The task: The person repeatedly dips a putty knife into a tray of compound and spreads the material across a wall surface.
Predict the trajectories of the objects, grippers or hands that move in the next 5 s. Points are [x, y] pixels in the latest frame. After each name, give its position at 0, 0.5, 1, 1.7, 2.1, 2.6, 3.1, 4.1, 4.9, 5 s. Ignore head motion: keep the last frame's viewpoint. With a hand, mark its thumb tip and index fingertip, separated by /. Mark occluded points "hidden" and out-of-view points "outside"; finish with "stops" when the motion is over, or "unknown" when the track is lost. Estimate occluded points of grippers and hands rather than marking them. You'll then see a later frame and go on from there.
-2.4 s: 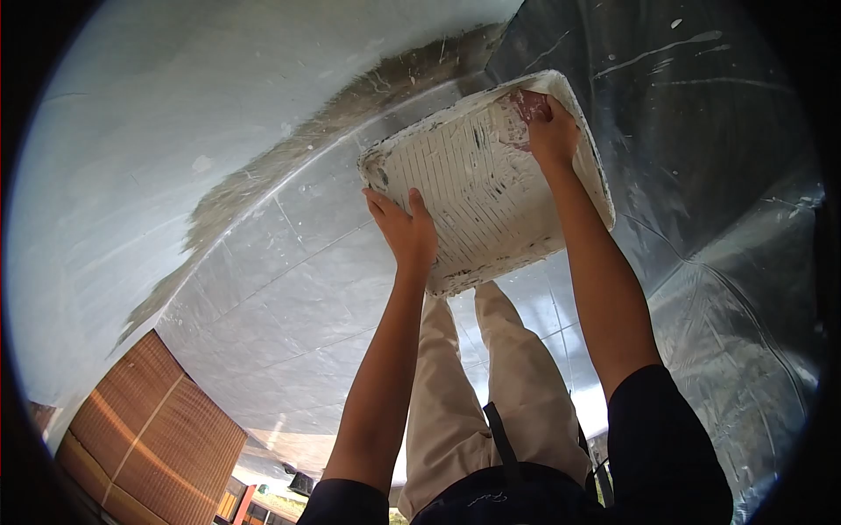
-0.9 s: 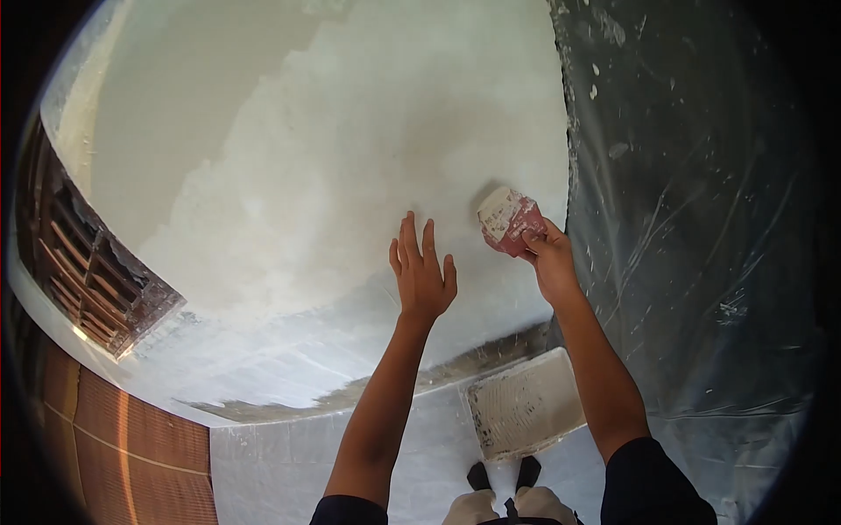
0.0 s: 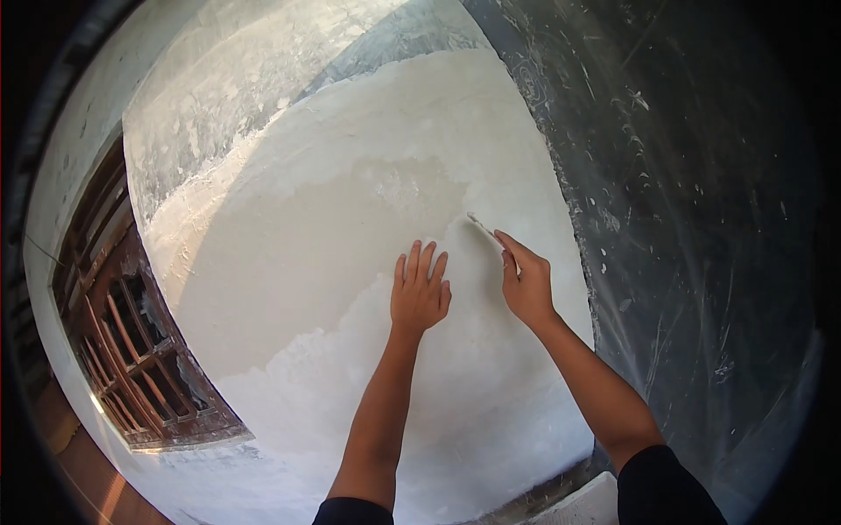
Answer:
red plastic putty knife: [486, 231] [466, 241] [485, 199] [487, 170] [462, 202] [508, 188] [495, 213] [512, 190] [499, 172] [451, 208]
left hand: [442, 282]/[442, 252] [442, 286]/[437, 265] [454, 298]/[461, 267] [451, 297]/[462, 270] [451, 297]/[462, 269] [450, 296]/[461, 268] [447, 296]/[456, 273] unknown
right hand: [507, 255]/[501, 232] [466, 277]/[463, 253] [502, 186]/[485, 158] [504, 164]/[497, 130] [480, 193]/[464, 162] [517, 187]/[519, 156] [515, 215]/[526, 184] [528, 190]/[535, 162] [517, 169]/[520, 139] [468, 199]/[457, 170]

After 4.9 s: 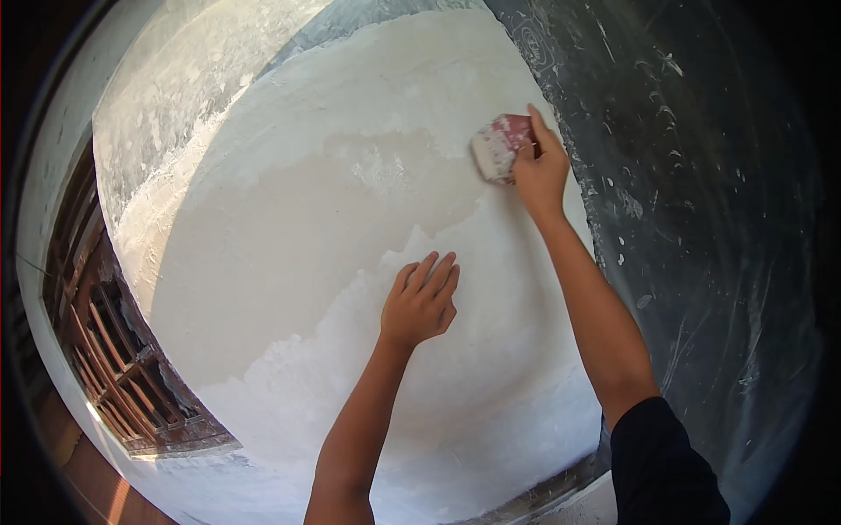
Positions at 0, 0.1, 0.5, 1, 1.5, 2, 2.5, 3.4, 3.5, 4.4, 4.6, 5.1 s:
red plastic putty knife: [502, 148] [446, 192] [455, 200] [488, 142] [484, 165] [470, 197] [539, 244] [578, 449] [582, 460] [604, 491] stops
left hand: [442, 294]/[454, 270] [442, 295]/[454, 272] [442, 294]/[454, 270] [441, 294]/[453, 271] [443, 295]/[453, 271] [441, 294]/[454, 270] [461, 313]/[467, 290] [529, 487]/[520, 492] [531, 497]/[523, 500] outside outside unknown
right hand: [524, 145]/[527, 109] [466, 181]/[452, 146] [485, 187]/[475, 150] [511, 133]/[505, 100] [508, 157]/[504, 122] [488, 188]/[479, 155] [556, 236]/[560, 211] [588, 440]/[587, 427] [591, 452]/[591, 440] [612, 487]/[611, 478] stops

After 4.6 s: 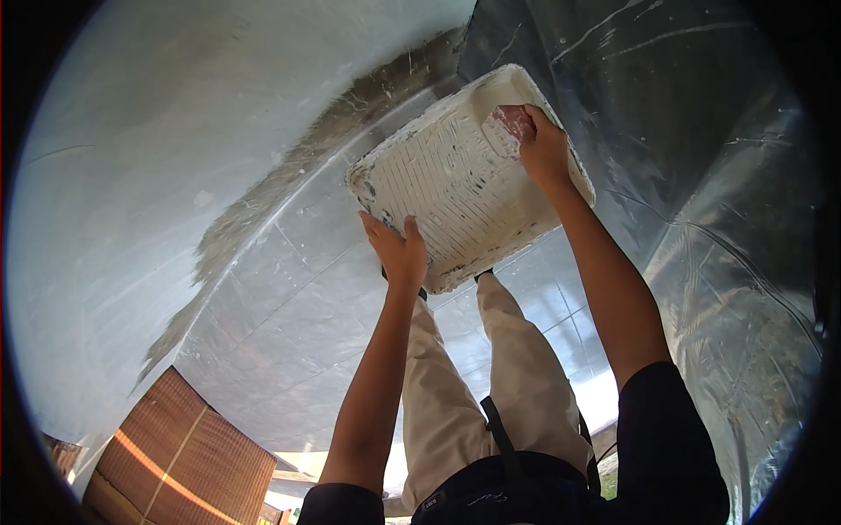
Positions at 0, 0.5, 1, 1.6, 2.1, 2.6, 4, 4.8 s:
red plastic putty knife: [509, 130] [505, 131] [502, 138] [466, 166] [406, 45] hidden hidden hidden
right hand: [525, 124]/[521, 105] [521, 125]/[517, 105] [518, 125]/[516, 108] [479, 155]/[474, 136] [447, 26]/[433, 12] unknown

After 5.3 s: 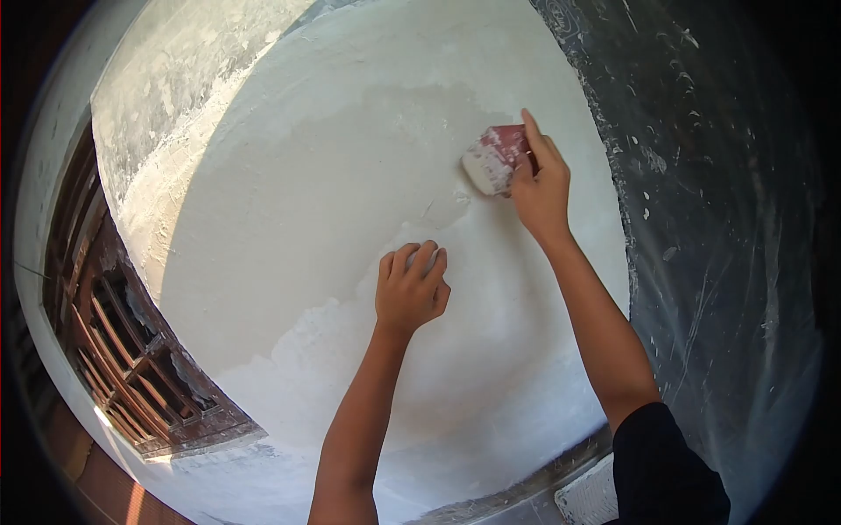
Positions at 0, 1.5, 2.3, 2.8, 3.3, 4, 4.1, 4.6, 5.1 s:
red plastic putty knife: [497, 160] [509, 173] [463, 203] [487, 192] [517, 180] [484, 189] [486, 190] [474, 195] [520, 180]
right hand: [517, 162]/[515, 115] [531, 175]/[537, 135] [489, 199]/[482, 157] [516, 193]/[523, 151] [530, 186]/[543, 147] [513, 188]/[508, 144] [510, 183]/[505, 144] [500, 193]/[498, 151] [533, 184]/[546, 147]

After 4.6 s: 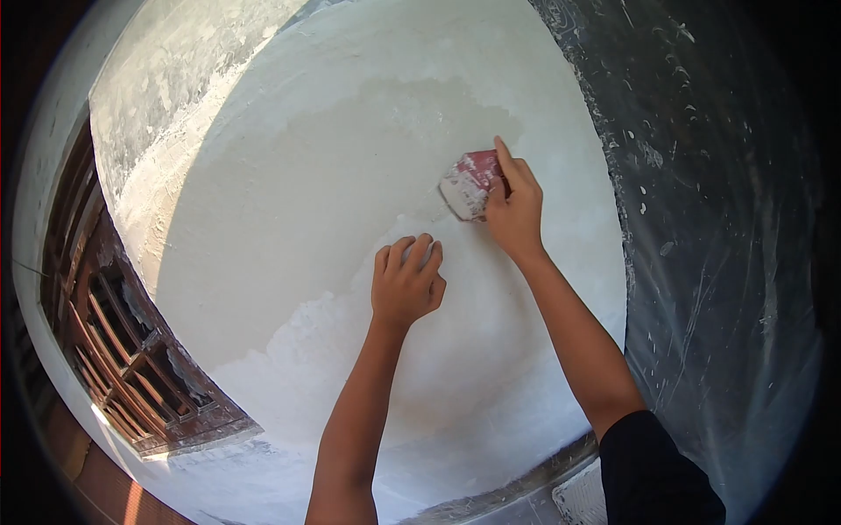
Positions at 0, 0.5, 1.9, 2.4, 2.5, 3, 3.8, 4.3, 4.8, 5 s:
red plastic putty knife: [472, 185] [518, 172] [471, 186] [509, 167] [468, 183] [513, 152] [524, 206] [586, 331] [625, 414] [633, 430]
left hand: [427, 270]/[437, 247] [427, 270]/[437, 247] [427, 269]/[437, 248] [426, 270]/[436, 247] [427, 272]/[437, 249] [426, 270]/[436, 248] [429, 271]/[438, 253] [527, 384]/[524, 382] [565, 446]/[556, 443] [572, 462]/[571, 450]
right hand: [499, 184]/[497, 142] [532, 175]/[545, 139] [495, 186]/[495, 145] [529, 169]/[537, 131] [504, 176]/[498, 138] [529, 152]/[534, 118] [547, 203]/[551, 170] [603, 326]/[604, 304] [637, 410]/[637, 393] [646, 424]/[645, 409]

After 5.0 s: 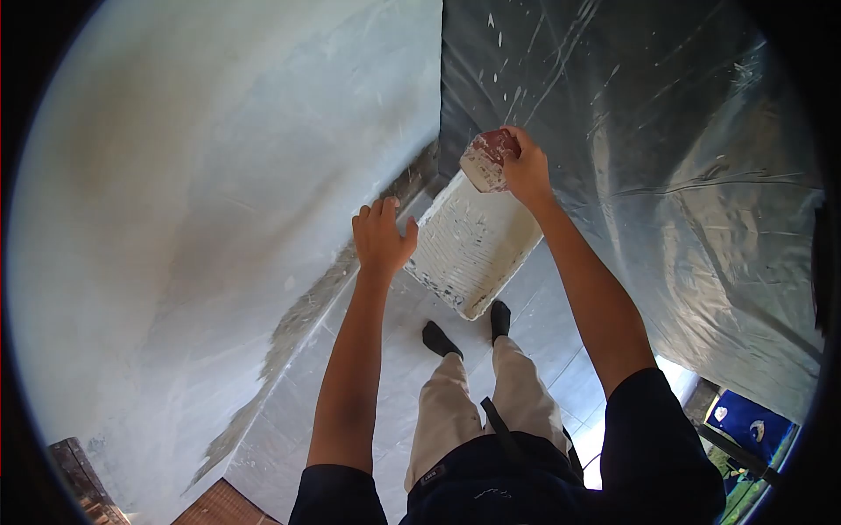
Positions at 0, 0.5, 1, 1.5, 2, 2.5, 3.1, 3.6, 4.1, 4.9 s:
red plastic putty knife: [490, 160] [497, 199] [492, 205] [490, 203] [495, 215] [490, 226] [451, 113] outside hidden hidden
left hand: [406, 219]/[397, 203] [430, 265]/[415, 242] [437, 277]/[409, 258] [437, 276]/[403, 266] [437, 276]/[403, 267] [427, 282]/[398, 269] [360, 176]/[345, 127] unknown
right hand: [510, 152]/[503, 130] [509, 193]/[502, 178] [501, 202]/[494, 188] [499, 203]/[491, 191] [506, 209]/[498, 196] [502, 217]/[494, 208] [475, 106]/[464, 89] outside unknown

